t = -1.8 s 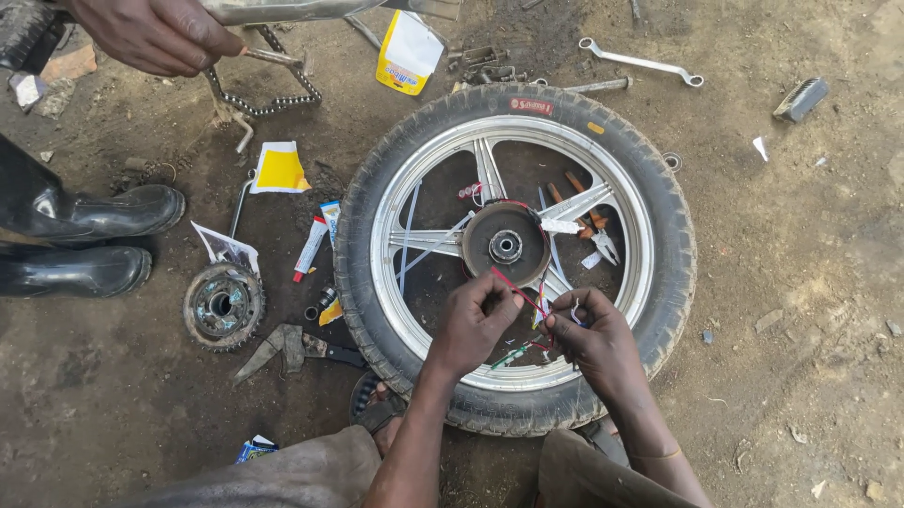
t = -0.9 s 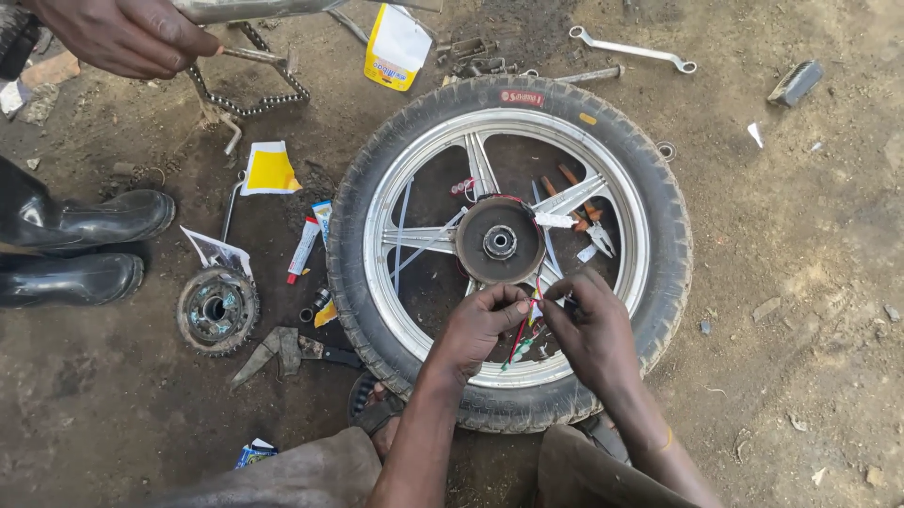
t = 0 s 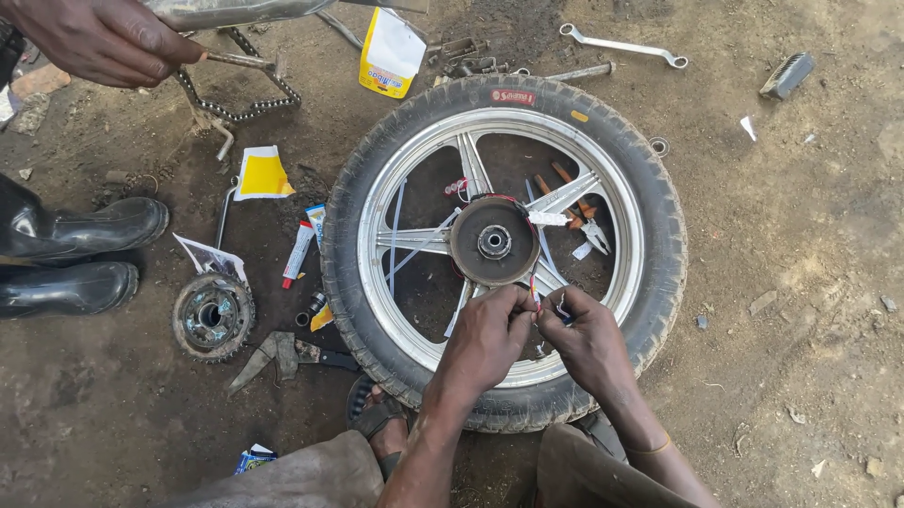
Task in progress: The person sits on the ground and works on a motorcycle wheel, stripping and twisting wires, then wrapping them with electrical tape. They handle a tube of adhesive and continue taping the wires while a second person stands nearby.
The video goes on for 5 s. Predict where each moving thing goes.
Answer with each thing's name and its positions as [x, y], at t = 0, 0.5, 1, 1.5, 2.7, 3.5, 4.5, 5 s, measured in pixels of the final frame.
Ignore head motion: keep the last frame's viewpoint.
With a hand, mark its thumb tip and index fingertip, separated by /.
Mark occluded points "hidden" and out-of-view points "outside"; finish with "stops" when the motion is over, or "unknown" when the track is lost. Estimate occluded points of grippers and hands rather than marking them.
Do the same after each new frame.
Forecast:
left hand: [526, 314]/[533, 313] [529, 319]/[525, 327] [538, 333]/[539, 335] [535, 339]/[533, 337] [528, 329]/[524, 313] [527, 296]/[513, 291] [534, 301]/[536, 304] [541, 310]/[533, 291]
right hand: [541, 313]/[540, 317] [538, 321]/[534, 324] [548, 331]/[543, 333] [544, 332]/[540, 339] [531, 329]/[524, 307] [550, 310]/[563, 300] [551, 308]/[556, 298] [552, 306]/[557, 295]

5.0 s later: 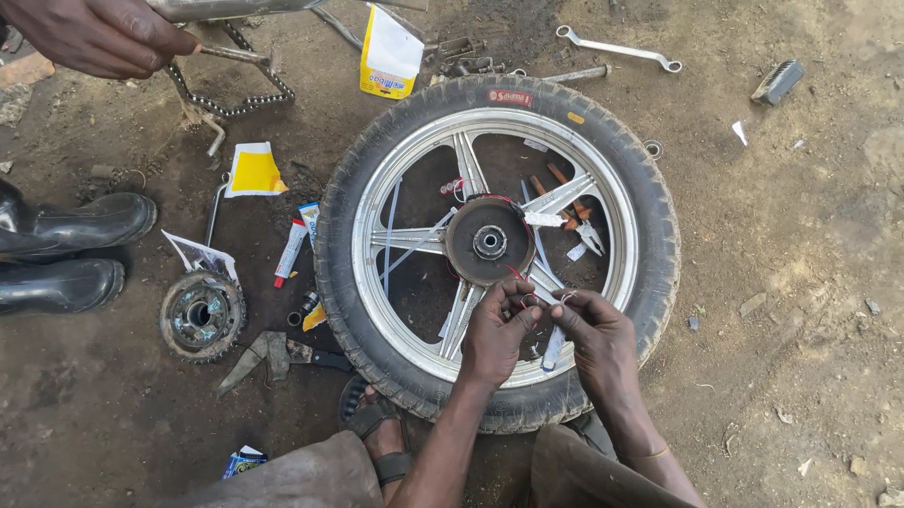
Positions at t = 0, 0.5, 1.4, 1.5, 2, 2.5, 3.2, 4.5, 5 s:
left hand: [538, 310]/[529, 291] [542, 303]/[531, 288] [530, 302]/[539, 275] [528, 303]/[540, 273] [534, 306]/[512, 268] [544, 309]/[522, 276] [549, 317]/[529, 284] stops
right hand: [550, 305]/[554, 295] [546, 315]/[548, 310] [567, 309]/[572, 297] [568, 312]/[574, 300] [553, 317]/[561, 308] [552, 316]/[560, 311] [552, 313]/[552, 311] [543, 318]/[539, 316] [541, 309]/[542, 315]

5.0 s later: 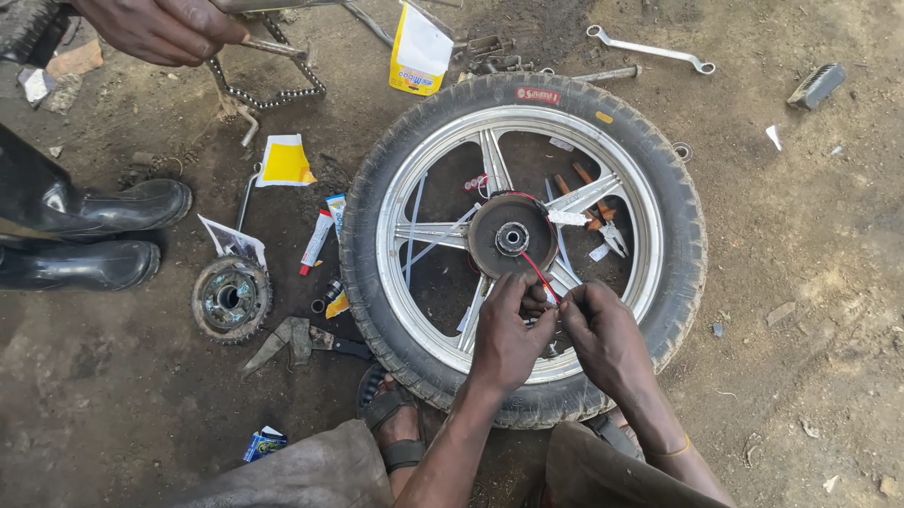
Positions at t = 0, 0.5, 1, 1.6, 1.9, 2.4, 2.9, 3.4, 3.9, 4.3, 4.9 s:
red and black wire bundle with small battery module: [555, 305] [553, 313] [551, 317] [554, 316] [553, 318] [561, 323] [551, 321] [552, 323] [558, 324] [553, 326] [561, 326]
left hand: [550, 314]/[546, 281] [560, 316]/[560, 305] [551, 316]/[559, 316] [552, 314]/[559, 315] [555, 318]/[560, 317] [561, 327]/[564, 326] [551, 319]/[552, 321] [561, 325]/[560, 329] [564, 338]/[569, 337] [552, 329]/[552, 330] [560, 337]/[558, 335]
right hand: [563, 306]/[563, 312] [566, 304]/[560, 315] [567, 309]/[563, 322] [579, 319]/[570, 324] [571, 324]/[563, 315] [565, 339]/[578, 347] [564, 330]/[572, 320] [563, 332]/[559, 325] [573, 339]/[578, 341] [560, 340]/[555, 327] [570, 347]/[570, 344]

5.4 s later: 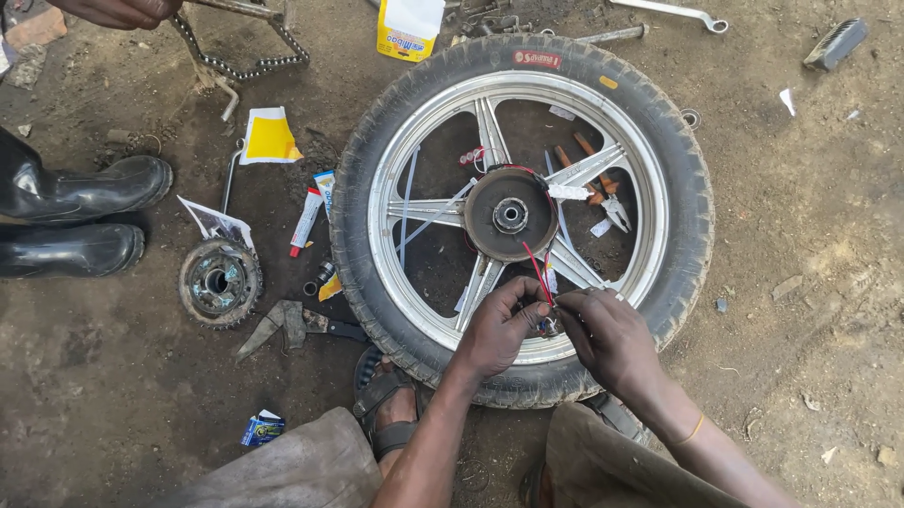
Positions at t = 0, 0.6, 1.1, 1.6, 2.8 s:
red and black wire bundle with small battery module: [549, 306] [551, 305] [553, 305] [548, 303] [531, 302]
left hand: [551, 302]/[549, 304] [549, 305]/[550, 307] [557, 307]/[554, 309] [548, 298]/[545, 302] [520, 293]/[532, 298]
right hand: [562, 314]/[556, 302] [565, 300]/[560, 314] [562, 311]/[558, 322] [563, 309]/[560, 298] [547, 328]/[547, 341]

